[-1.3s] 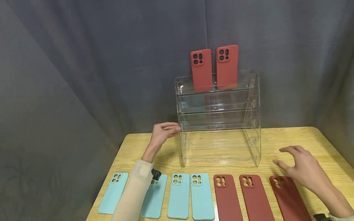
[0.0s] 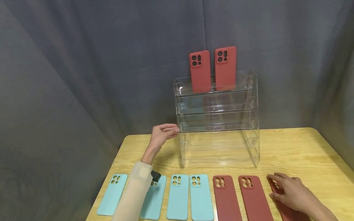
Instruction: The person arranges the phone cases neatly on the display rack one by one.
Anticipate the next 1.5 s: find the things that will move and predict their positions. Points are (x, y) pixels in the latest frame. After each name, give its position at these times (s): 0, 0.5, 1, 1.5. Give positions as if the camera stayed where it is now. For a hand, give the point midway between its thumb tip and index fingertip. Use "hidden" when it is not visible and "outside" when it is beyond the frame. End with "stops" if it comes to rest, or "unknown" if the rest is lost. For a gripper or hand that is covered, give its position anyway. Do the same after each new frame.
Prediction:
red phone case: (286, 199) (287, 196) (279, 176) hidden
right hand: (263, 180) (265, 174) (258, 155) unknown

